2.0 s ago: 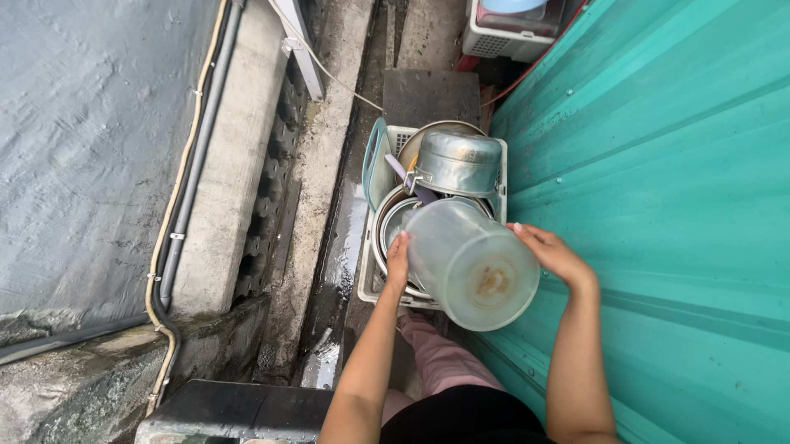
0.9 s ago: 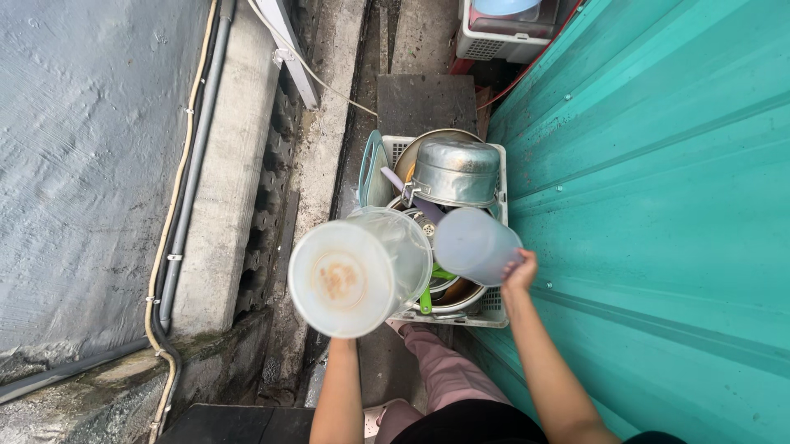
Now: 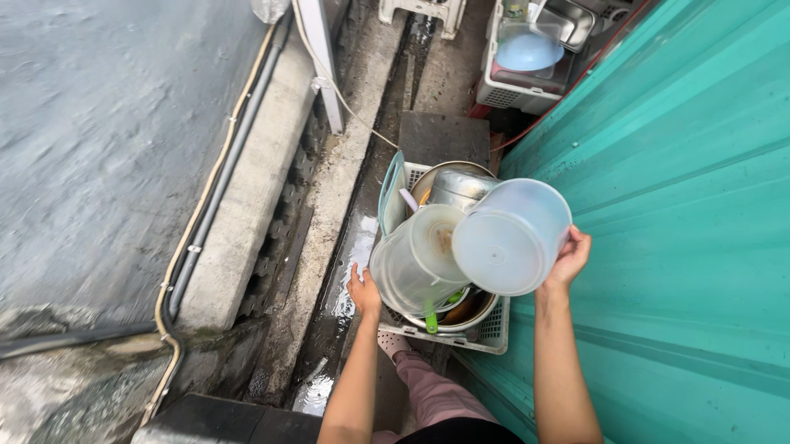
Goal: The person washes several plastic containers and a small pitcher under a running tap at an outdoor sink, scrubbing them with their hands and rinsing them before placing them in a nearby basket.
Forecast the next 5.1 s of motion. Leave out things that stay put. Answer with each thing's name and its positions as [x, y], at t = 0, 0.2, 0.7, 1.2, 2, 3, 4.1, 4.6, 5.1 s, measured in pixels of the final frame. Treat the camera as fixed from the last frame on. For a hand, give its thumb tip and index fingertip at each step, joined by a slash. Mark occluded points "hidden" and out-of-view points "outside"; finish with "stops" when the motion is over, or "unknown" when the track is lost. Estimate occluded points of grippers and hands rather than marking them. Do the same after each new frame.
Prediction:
small translucent bluish plastic container: [511, 237] [470, 250] [398, 313] [397, 261] [412, 264] [416, 287] [394, 292] [392, 282] [400, 285]
black plastic sink basin: [228, 423] [228, 423] [228, 423] [228, 423] [228, 423] [228, 423] [228, 423] [228, 423] [404, 290]
left hand: [364, 267]/[352, 261] [373, 263]/[372, 253] [371, 282]/[401, 289] [356, 258]/[376, 263] [389, 252]/[396, 262] [391, 289]/[388, 285] [368, 286]/[371, 281] [367, 266]/[367, 259] [326, 293]/[298, 285]
right hand: [580, 230]/[566, 229] [540, 226]/[531, 233] [401, 329]/[407, 318] [417, 283]/[414, 273] [401, 215]/[398, 220] [413, 255]/[429, 252] [427, 277]/[408, 250] [421, 284]/[417, 254] [480, 259]/[479, 252]

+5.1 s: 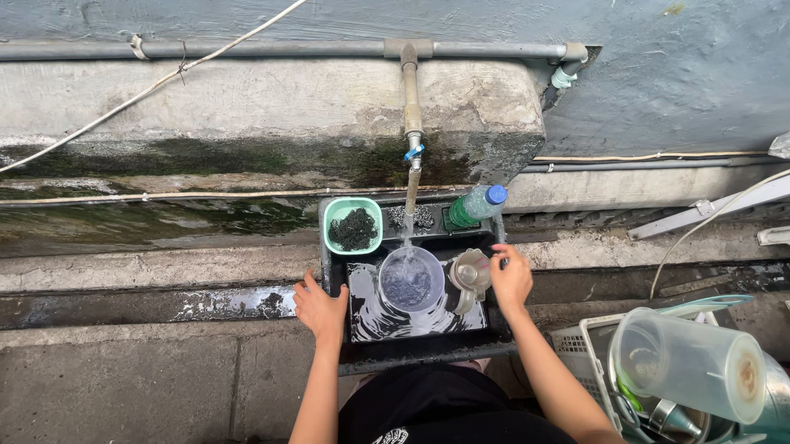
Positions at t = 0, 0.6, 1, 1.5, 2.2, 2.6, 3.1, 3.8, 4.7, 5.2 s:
black plastic sink basin: [416, 284] [424, 283] [427, 279] [431, 271] [424, 277] stops
left hand: [337, 283]/[311, 272] [340, 285]/[323, 277] [345, 279]/[328, 272] [350, 272]/[332, 264] [342, 281]/[323, 272] [375, 277]/[369, 267] [408, 238]/[414, 235] [409, 213]/[421, 207] [423, 240]/[429, 237] [419, 237]/[406, 256]
right hand: [493, 259]/[492, 252] [502, 270]/[515, 262] [509, 271]/[521, 263] [509, 262]/[523, 253] [502, 267]/[516, 256] [435, 269]/[432, 267] [411, 232]/[402, 228] [411, 214]/[408, 217] [455, 255]/[449, 255] [453, 267]/[454, 278]

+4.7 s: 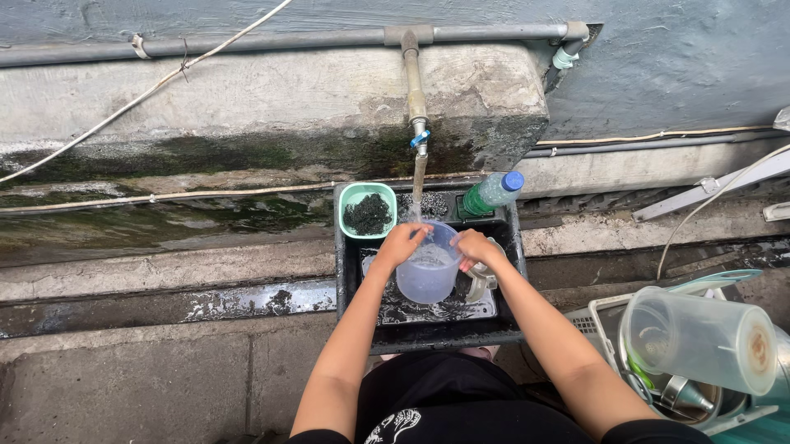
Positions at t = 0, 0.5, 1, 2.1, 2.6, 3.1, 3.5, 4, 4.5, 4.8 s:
small translucent bluish plastic container: [427, 261] [423, 273] [436, 274] [407, 252] [416, 248] [416, 251] [411, 253] [423, 265] [426, 267] [431, 271]
left hand: [427, 230]/[432, 227] [422, 228]/[410, 247] [405, 229]/[412, 245] [384, 260]/[406, 250] [390, 251]/[405, 252] [387, 251]/[404, 243] [386, 251]/[397, 251] [387, 243]/[394, 258] [388, 231]/[397, 247] [408, 225]/[417, 241]
right hand: [458, 244]/[452, 244] [457, 256]/[458, 267] [435, 211]/[435, 218] [398, 276]/[396, 232] [394, 240]/[401, 222] [401, 240]/[394, 217] [403, 229]/[396, 213] [410, 228]/[413, 237] [400, 236]/[402, 229] [417, 226]/[428, 232]

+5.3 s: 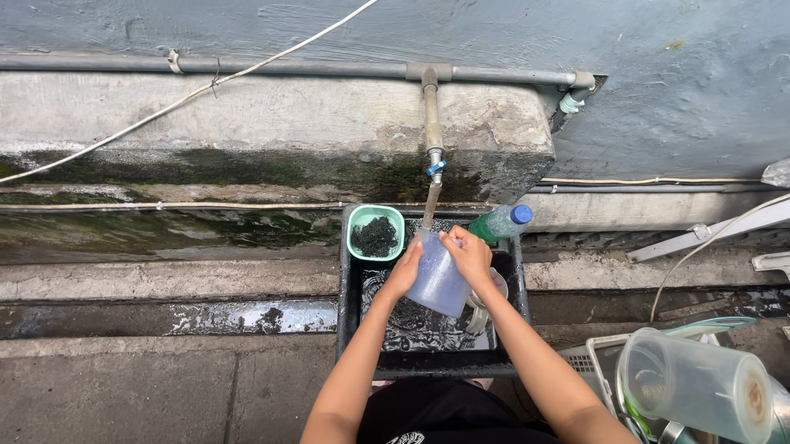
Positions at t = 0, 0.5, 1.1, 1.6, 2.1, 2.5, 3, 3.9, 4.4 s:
left hand: [419, 244]/[419, 234] [408, 244]/[416, 247] [409, 253]/[421, 261] [395, 248]/[427, 252] [392, 254]/[422, 259] [407, 255]/[405, 250] [427, 261]/[430, 268] [419, 245]/[422, 247] [440, 261]/[449, 261]
right hand: [443, 232]/[456, 245] [443, 226]/[457, 243] [463, 224]/[469, 245] [450, 230]/[452, 244] [470, 241]/[454, 244] [443, 277]/[465, 239] [419, 304]/[434, 236] [431, 288]/[456, 232] [427, 295]/[452, 231]

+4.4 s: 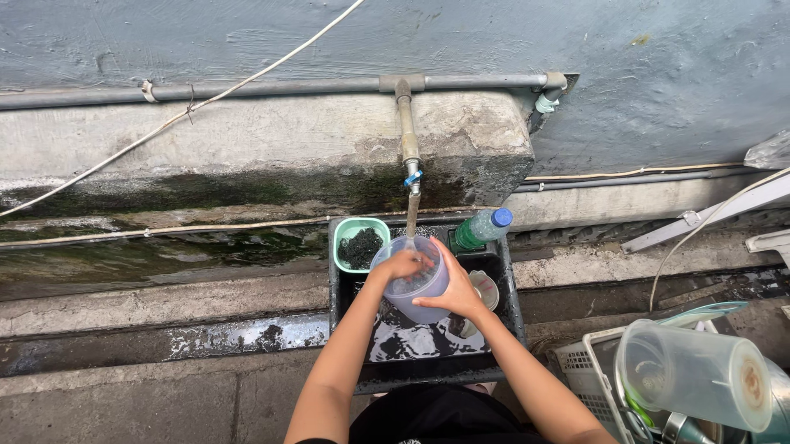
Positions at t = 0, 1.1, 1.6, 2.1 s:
left hand: [430, 265]/[438, 264] [374, 258]/[374, 247] [373, 266]/[412, 288] [369, 280]/[398, 275]
right hand: [414, 301]/[434, 236] [422, 294]/[445, 236] [441, 289]/[445, 235] [433, 263]/[427, 258]

